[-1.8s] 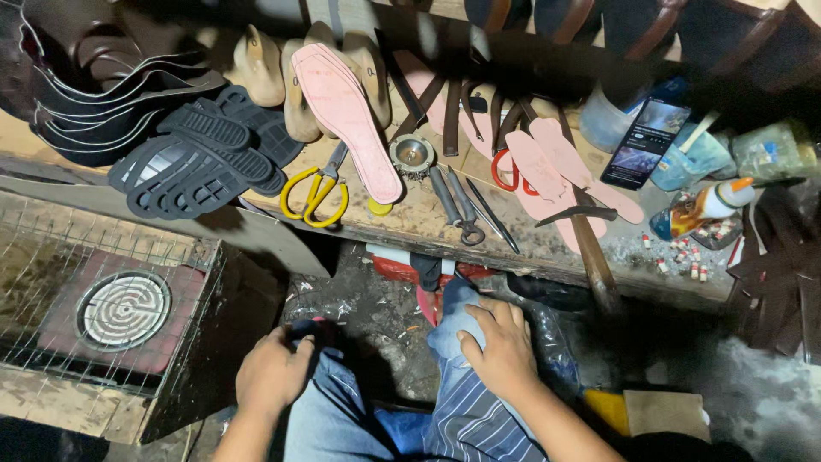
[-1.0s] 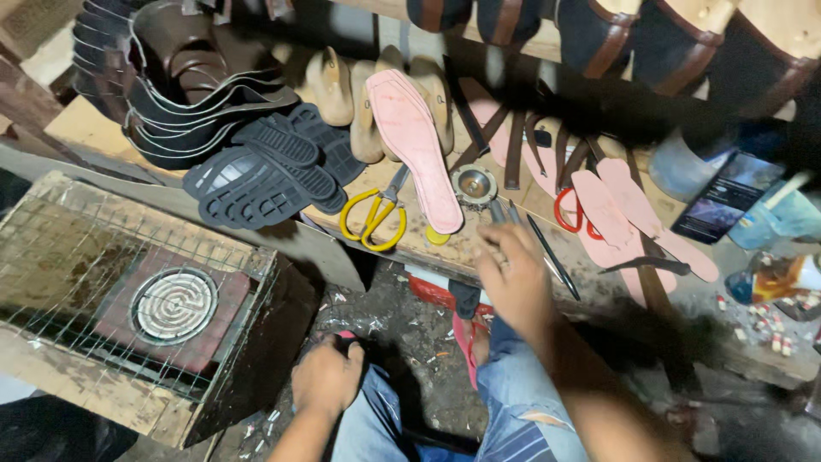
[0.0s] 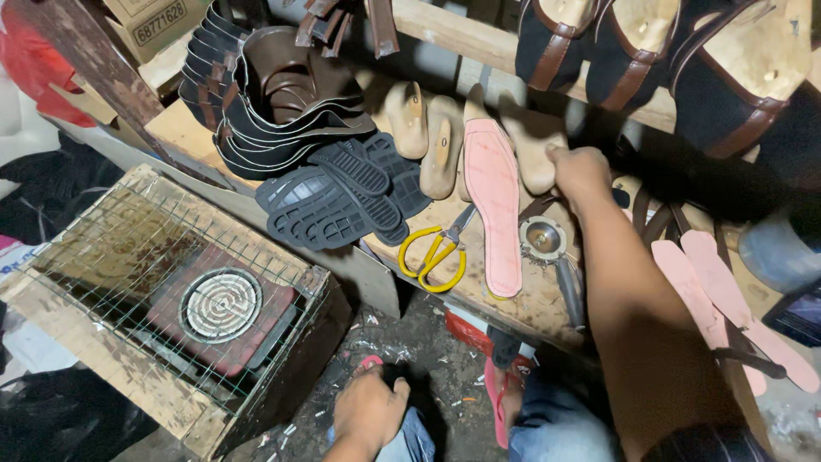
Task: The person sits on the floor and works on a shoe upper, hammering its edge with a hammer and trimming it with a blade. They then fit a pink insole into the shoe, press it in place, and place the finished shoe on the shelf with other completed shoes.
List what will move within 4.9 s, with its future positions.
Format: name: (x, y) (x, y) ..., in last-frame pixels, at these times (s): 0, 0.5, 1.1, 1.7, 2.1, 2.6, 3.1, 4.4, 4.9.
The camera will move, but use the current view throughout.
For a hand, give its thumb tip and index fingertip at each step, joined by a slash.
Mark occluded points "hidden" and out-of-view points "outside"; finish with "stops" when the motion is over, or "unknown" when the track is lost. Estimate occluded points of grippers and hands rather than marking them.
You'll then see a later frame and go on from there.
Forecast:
wooden shoe last: (532, 144) (585, 306) outside outside outside outside outside outside outside
left hand: (400, 381)/(375, 371) (430, 408)/(418, 384) outside outside outside outside/(484, 448) outside outside outside
right hand: (547, 147)/(556, 163) (629, 383)/(602, 366) outside outside outside outside outside outside (443, 459)/(449, 422)

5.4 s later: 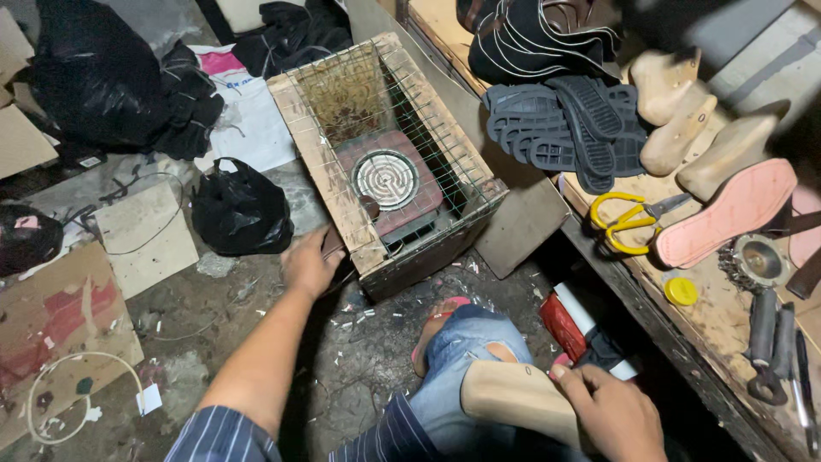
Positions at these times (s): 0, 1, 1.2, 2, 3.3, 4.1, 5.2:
wooden shoe last: (520, 400) hidden hidden (530, 399) (536, 412) (512, 406) (534, 386)
single pink insole: (353, 221) (429, 179) (408, 164) (259, 205) (562, 409) (532, 398) (531, 423)
left hand: (343, 249)/(327, 220) (400, 173)/(412, 154) (394, 187)/(393, 159) (282, 221)/(271, 214) (494, 405)/(504, 353) (477, 405)/(493, 347) (441, 376)/(454, 350)

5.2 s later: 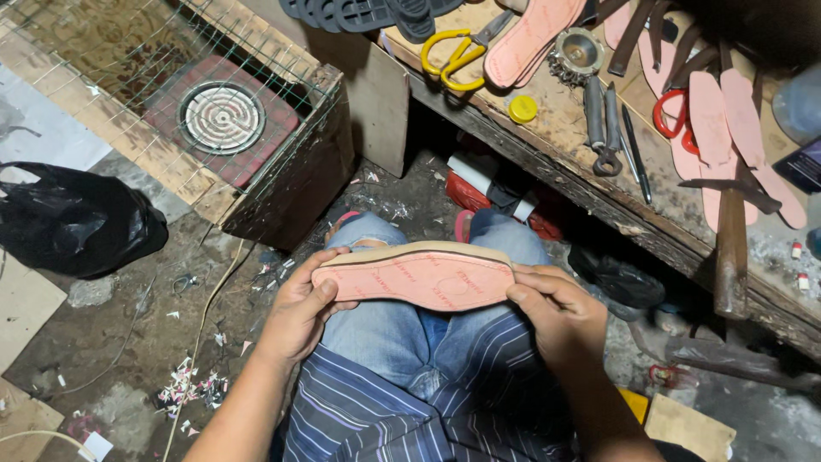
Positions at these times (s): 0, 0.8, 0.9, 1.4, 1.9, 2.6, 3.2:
wooden shoe last: (417, 249) (421, 241) (432, 280) (428, 278) (418, 272) (415, 279) (427, 275)
single pink insole: (417, 280) (424, 269) (437, 257) (437, 256) (427, 249) (427, 258) (437, 253)
left hand: (332, 281)/(340, 253) (342, 270)/(349, 245) (358, 260)/(362, 239) (394, 252)/(393, 234) (400, 279)/(392, 229) (404, 293)/(393, 236) (406, 285)/(398, 238)
right hand: (517, 291)/(515, 276) (524, 277)/(525, 274) (531, 269)/(532, 267) (455, 283)/(455, 231) (435, 269)/(427, 226) (434, 280)/(427, 235) (442, 274)/(443, 215)

